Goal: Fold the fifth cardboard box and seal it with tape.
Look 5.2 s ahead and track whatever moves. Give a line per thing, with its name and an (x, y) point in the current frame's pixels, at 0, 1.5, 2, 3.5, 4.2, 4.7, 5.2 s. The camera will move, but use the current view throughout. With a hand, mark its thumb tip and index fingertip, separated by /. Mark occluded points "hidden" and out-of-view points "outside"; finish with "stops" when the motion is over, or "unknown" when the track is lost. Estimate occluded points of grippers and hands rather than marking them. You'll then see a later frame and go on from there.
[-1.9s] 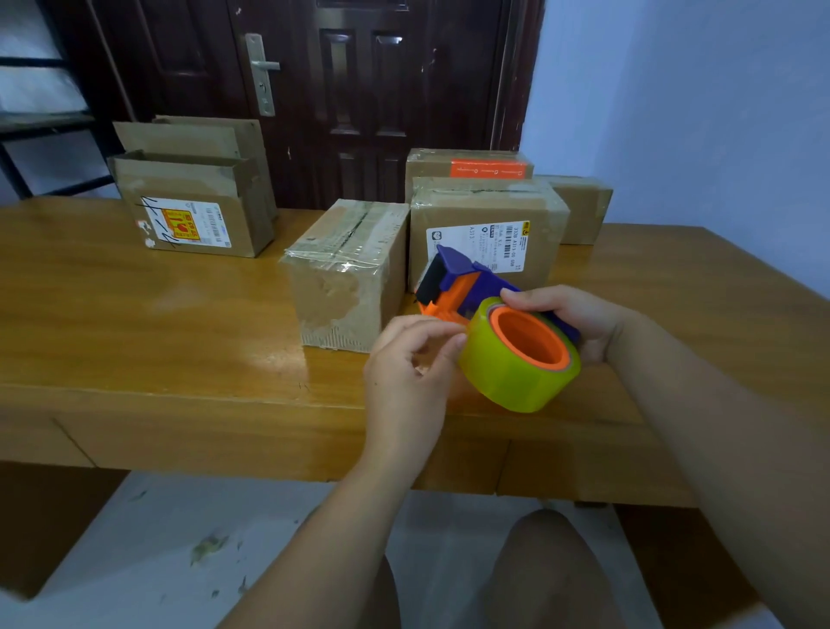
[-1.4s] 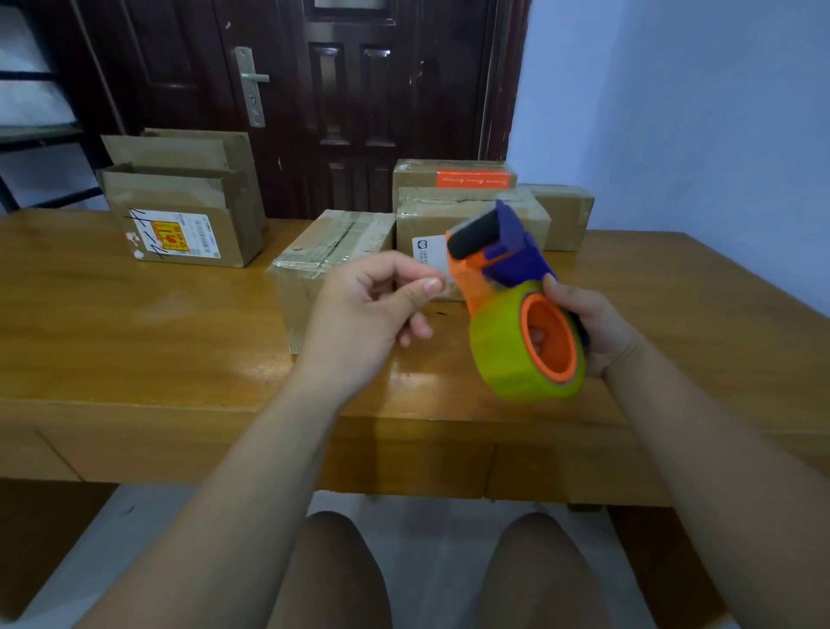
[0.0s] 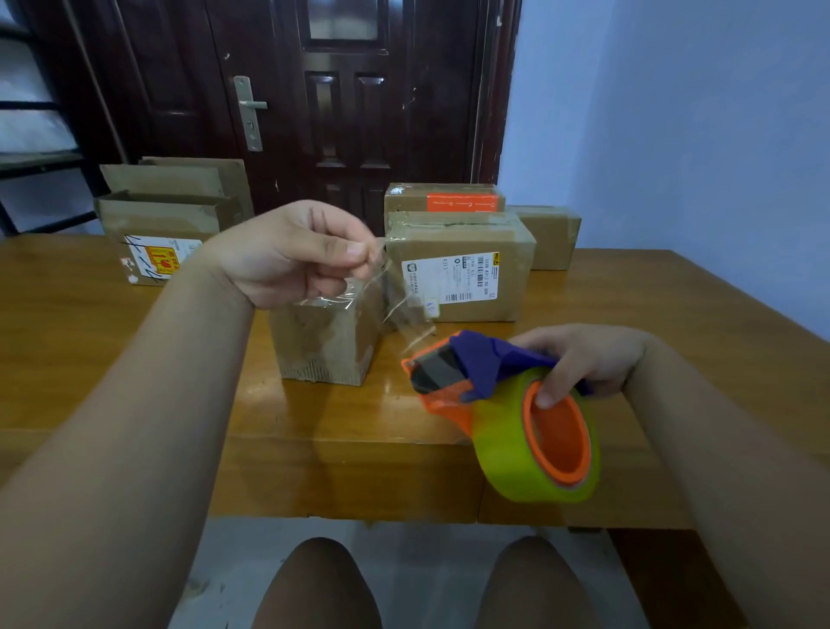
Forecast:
blue and orange tape dispenser with yellow roll: (512, 409) (450, 330) (500, 336) (493, 349) stops
plain worn cardboard box: (329, 324) (329, 324) (329, 324) (302, 316) (293, 313) stops
left hand: (367, 260)/(375, 270) (397, 184)/(442, 218) (361, 212)/(380, 239) (260, 305)/(281, 287) (272, 319)/(278, 296) (283, 316)/(284, 298) (288, 310)/(290, 281)
right hand: (532, 413)/(470, 392) (467, 321)/(450, 283) (499, 327)/(496, 304) (370, 305)/(340, 288) (354, 322)/(344, 290) (345, 318)/(341, 294) (336, 314)/(338, 302)

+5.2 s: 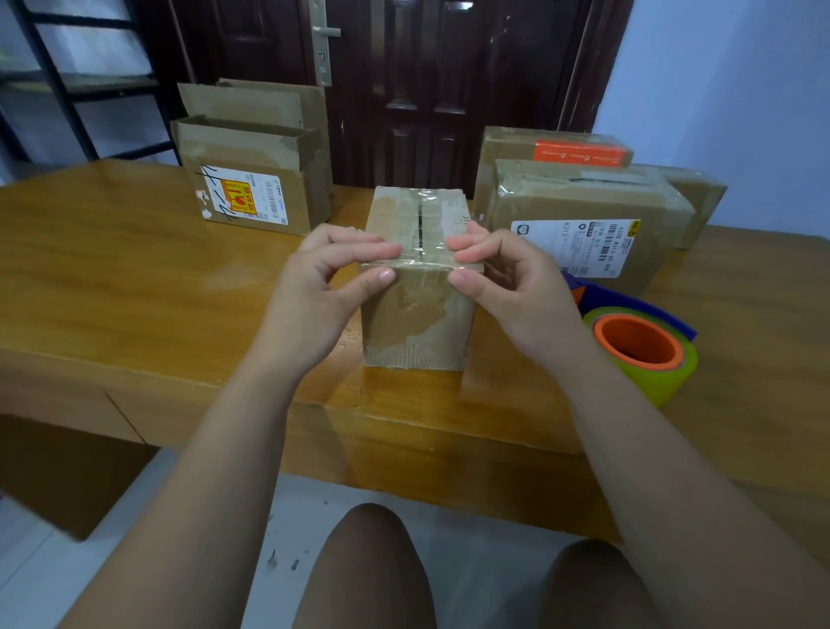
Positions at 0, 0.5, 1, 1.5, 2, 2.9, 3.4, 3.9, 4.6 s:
blue and orange tape dispenser with yellow roll: (632, 341) (632, 341) (632, 341) (632, 341) (632, 341) (604, 345) (648, 293) (647, 302) (661, 343)
plain worn cardboard box: (418, 278) (424, 277) (416, 275) (403, 286) (371, 301) (442, 296) (422, 283) stops
left hand: (390, 267)/(396, 232) (412, 266)/(403, 253) (381, 262)/(402, 245) (399, 261)/(391, 242) (333, 252)/(305, 234) (468, 316)/(442, 236) (643, 275)/(573, 238) (588, 262)/(580, 258) (528, 251)/(537, 258)
right hand: (446, 278)/(452, 263) (449, 267)/(438, 245) (451, 263)/(432, 248) (465, 248)/(453, 242) (446, 271)/(438, 211) (617, 345)/(633, 322) (629, 314)/(652, 305) (624, 337)/(686, 264) (625, 370)/(667, 256)

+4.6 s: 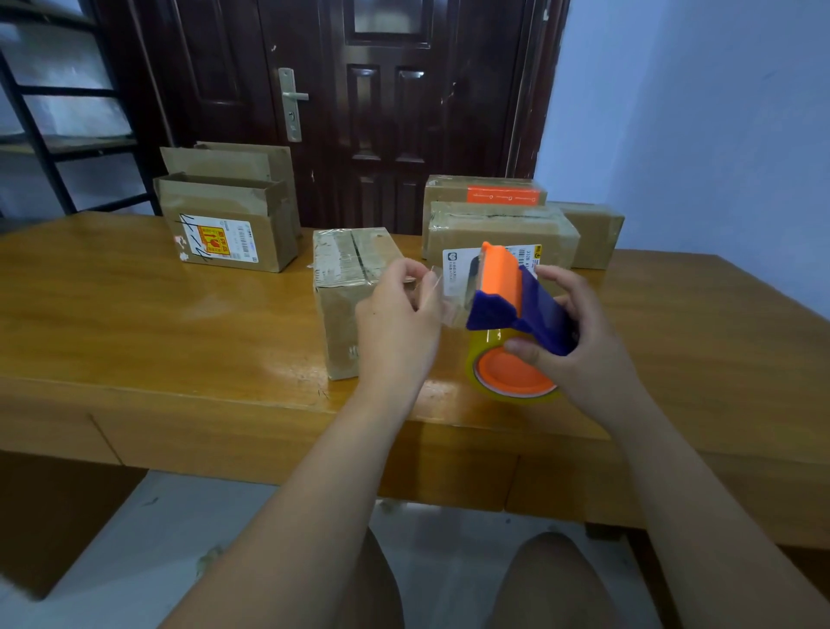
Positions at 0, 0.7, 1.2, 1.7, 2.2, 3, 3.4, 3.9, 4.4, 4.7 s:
blue and orange tape dispenser with yellow roll: (516, 324) (507, 280) (465, 242) (458, 251) (450, 268) (430, 294) (424, 300) (415, 299) (411, 294) (430, 277)
left hand: (434, 269)/(438, 273) (318, 254)/(330, 255) (280, 263)/(301, 283) (292, 262)/(305, 287) (294, 273)/(304, 298) (295, 273)/(308, 291) (285, 302)/(266, 261) (289, 317)/(292, 272) (349, 294)/(345, 263) (345, 282)/(342, 265)
right hand: (503, 349)/(530, 267) (496, 298)/(508, 220) (463, 255)/(451, 173) (461, 262)/(450, 197) (458, 279)/(446, 219) (439, 299)/(438, 250) (429, 299)/(431, 259) (422, 296)/(428, 253) (421, 299)/(427, 244) (435, 294)/(440, 209)

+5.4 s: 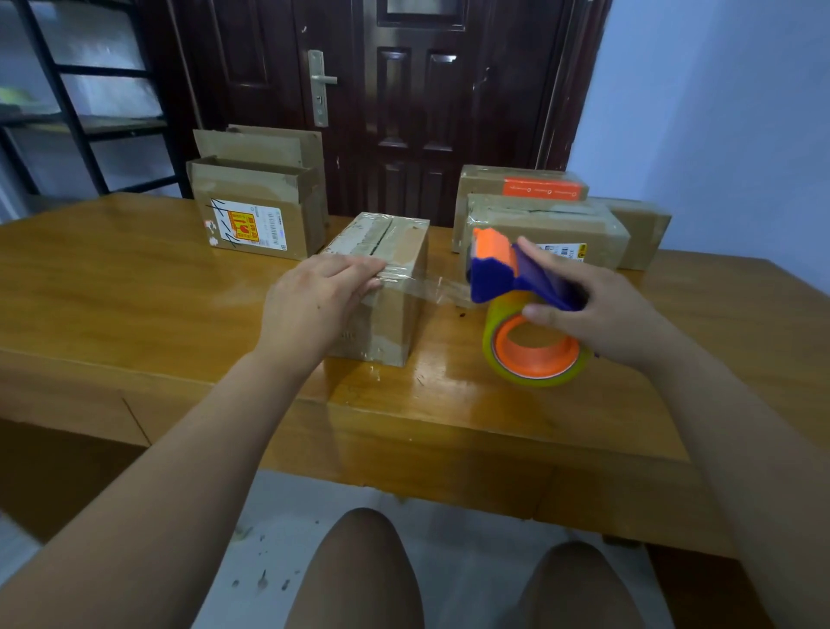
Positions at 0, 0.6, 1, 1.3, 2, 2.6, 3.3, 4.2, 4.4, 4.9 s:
blue and orange tape dispenser with yellow roll: (528, 309) (503, 302) (500, 324) (497, 370) (510, 344) (519, 335) (522, 350) stops
left hand: (373, 278)/(376, 260) (390, 312)/(414, 249) (430, 336)/(416, 292) (431, 343)/(409, 309) (399, 290)/(421, 250) (399, 285)/(417, 266) (414, 279)/(411, 218) (324, 294)/(335, 266) (325, 293)/(335, 265) (340, 297)/(336, 271)
right hand: (521, 308)/(515, 231) (458, 286)/(433, 246) (460, 309)/(452, 306) (478, 346)/(474, 373) (454, 313)/(425, 321) (505, 311)/(510, 325) (432, 258)/(404, 246) (425, 284)/(407, 250) (423, 285)/(408, 252) (406, 291)/(409, 251)

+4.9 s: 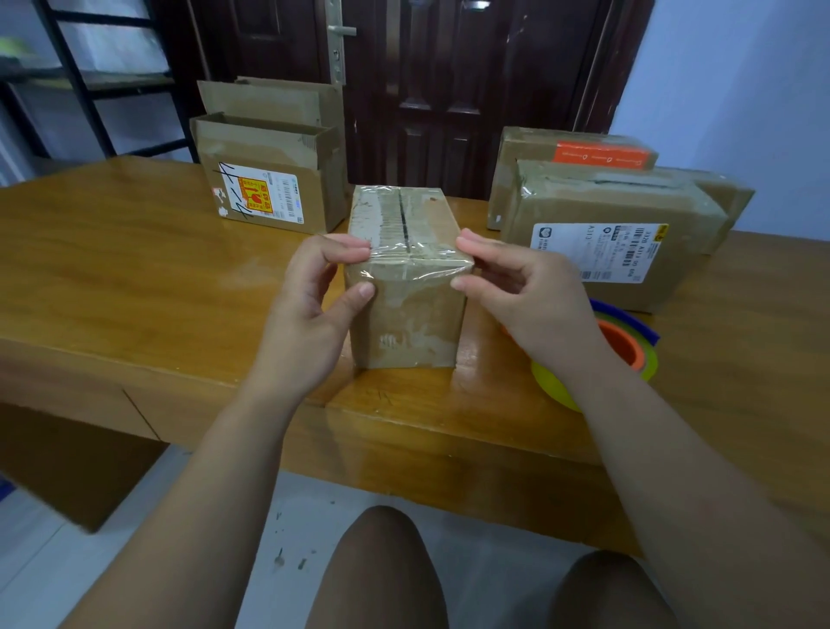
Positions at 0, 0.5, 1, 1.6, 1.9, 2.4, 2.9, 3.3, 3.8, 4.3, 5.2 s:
plain worn cardboard box: (406, 275) (410, 278) (409, 276) (409, 279) (409, 277) (360, 185) (604, 137) outside outside outside (808, 207)
left hand: (372, 287)/(370, 256) (410, 241)/(410, 231) (403, 273)/(402, 231) (361, 262)/(388, 242) (362, 274)/(387, 260) (429, 261)/(258, 171) (569, 241)/(508, 186) (724, 210)/(719, 108) outside outside (762, 162)/(738, 165)
right hand: (452, 281)/(456, 231) (435, 239)/(425, 237) (433, 284)/(431, 230) (447, 265)/(433, 229) (440, 249)/(465, 213) (365, 351)/(402, 220) (653, 284)/outside outside outside outside outside

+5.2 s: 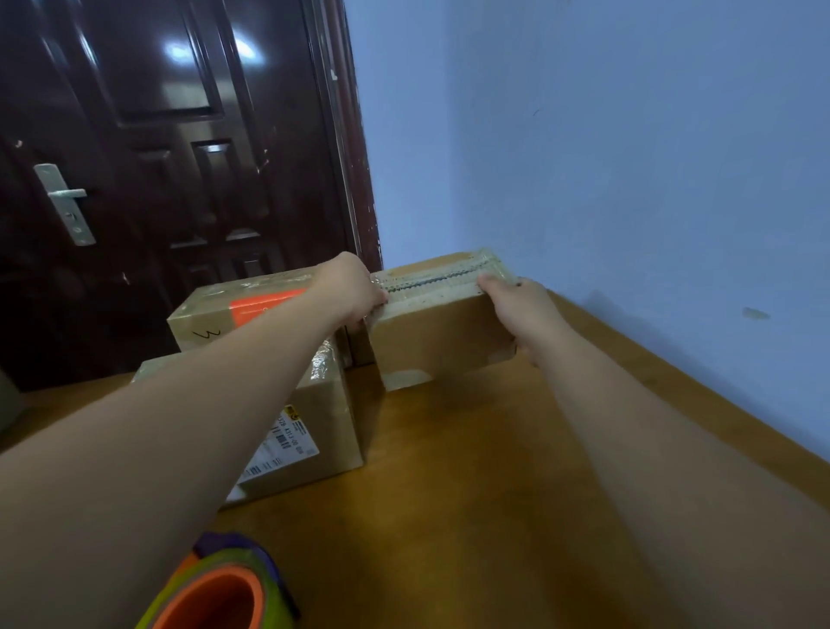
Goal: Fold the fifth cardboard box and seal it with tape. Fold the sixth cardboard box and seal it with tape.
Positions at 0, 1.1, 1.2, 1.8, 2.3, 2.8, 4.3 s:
plain worn cardboard box: (441, 319) (417, 346) stops
left hand: (386, 293)/(375, 296) (191, 307)/(209, 285) (116, 345)/(135, 303) outside outside outside outside
right hand: (480, 269)/(489, 286) (228, 308)/(217, 276) (125, 338)/(118, 309) outside outside outside outside

